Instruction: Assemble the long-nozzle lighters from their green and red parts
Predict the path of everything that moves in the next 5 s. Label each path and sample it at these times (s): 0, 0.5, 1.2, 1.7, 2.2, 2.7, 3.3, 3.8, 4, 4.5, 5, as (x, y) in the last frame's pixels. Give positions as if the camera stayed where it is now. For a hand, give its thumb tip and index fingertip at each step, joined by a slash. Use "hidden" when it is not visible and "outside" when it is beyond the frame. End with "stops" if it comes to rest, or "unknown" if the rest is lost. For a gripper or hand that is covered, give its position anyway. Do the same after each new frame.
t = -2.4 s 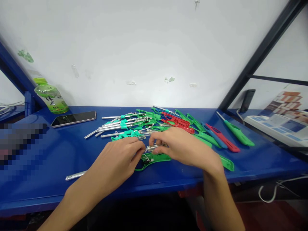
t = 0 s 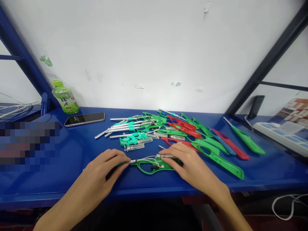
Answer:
left hand: (128, 163)/(132, 162) (130, 163)/(138, 158) (129, 165)/(140, 159) (127, 165)/(140, 159) (129, 165)/(140, 160) (127, 162)/(141, 161) (125, 164)/(138, 163) (127, 164)/(139, 163) (127, 164)/(140, 164) (132, 167)/(141, 166) (141, 159)/(139, 163)

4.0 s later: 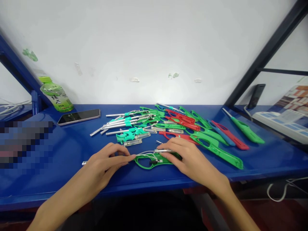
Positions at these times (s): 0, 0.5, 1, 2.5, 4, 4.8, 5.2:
left hand: (124, 160)/(137, 160) (129, 163)/(138, 162) (138, 154)/(136, 159) (138, 159)/(146, 151) (140, 154)/(142, 159) (132, 161)/(142, 162) (132, 158)/(141, 162)

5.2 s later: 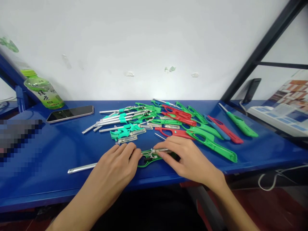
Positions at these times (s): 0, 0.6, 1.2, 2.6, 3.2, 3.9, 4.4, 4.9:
teal plastic trigger: hidden hidden hidden (122, 132) (142, 160) (141, 159) (142, 158) (145, 156)
left hand: (126, 155)/(136, 159) (129, 156)/(139, 159) (135, 154)/(138, 160) (115, 133)/(116, 139) (124, 156)/(132, 163) (116, 160)/(129, 162) (120, 160)/(132, 162) (132, 152)/(136, 160)
right hand: (158, 154)/(154, 152) (158, 153)/(154, 151) (160, 148)/(154, 149) (157, 155)/(158, 157) (155, 159)/(157, 158) stops

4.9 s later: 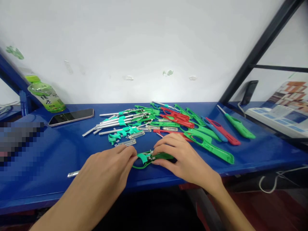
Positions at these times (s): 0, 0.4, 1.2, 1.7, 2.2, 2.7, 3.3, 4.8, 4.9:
left hand: (130, 154)/(134, 162) (123, 154)/(136, 150) (129, 151)/(139, 155) (128, 154)/(138, 157) (132, 156)/(137, 158) (131, 155)/(137, 155) (137, 153)/(138, 153) stops
right hand: (152, 162)/(153, 158) (153, 162)/(154, 158) (153, 162)/(150, 150) (153, 162)/(150, 150) (153, 162)/(150, 151) (152, 162)/(151, 154) (153, 162)/(151, 151) (158, 150)/(155, 150) (158, 150)/(156, 150)

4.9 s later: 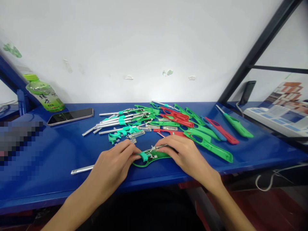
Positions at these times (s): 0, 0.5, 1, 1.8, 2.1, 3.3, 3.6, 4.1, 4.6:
small clear gas tank: (160, 148) (156, 141) stops
right hand: (159, 149)/(156, 149) (156, 152)/(155, 151) (153, 160)/(153, 157) (150, 154)/(151, 155) (153, 156)/(152, 158) (151, 152)/(153, 151) (151, 152)/(154, 155) (152, 155)/(152, 157) (152, 153)/(154, 156)

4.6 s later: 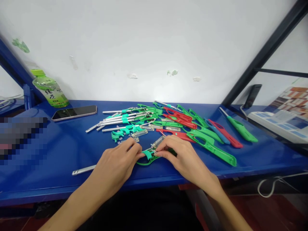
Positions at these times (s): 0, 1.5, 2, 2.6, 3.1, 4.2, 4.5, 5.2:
left hand: (143, 152)/(138, 156) (145, 155)/(140, 158) (140, 156)/(143, 156) (143, 155)/(142, 160) (143, 157)/(142, 162) (139, 153)/(143, 154) (137, 153)/(142, 155) (142, 160)/(148, 156)
right hand: (155, 152)/(157, 155) (156, 152)/(159, 155) (155, 154)/(158, 157) (155, 157)/(158, 158) (155, 157)/(158, 159) (155, 157)/(154, 158) (155, 157)/(154, 157) (154, 161)/(155, 164)

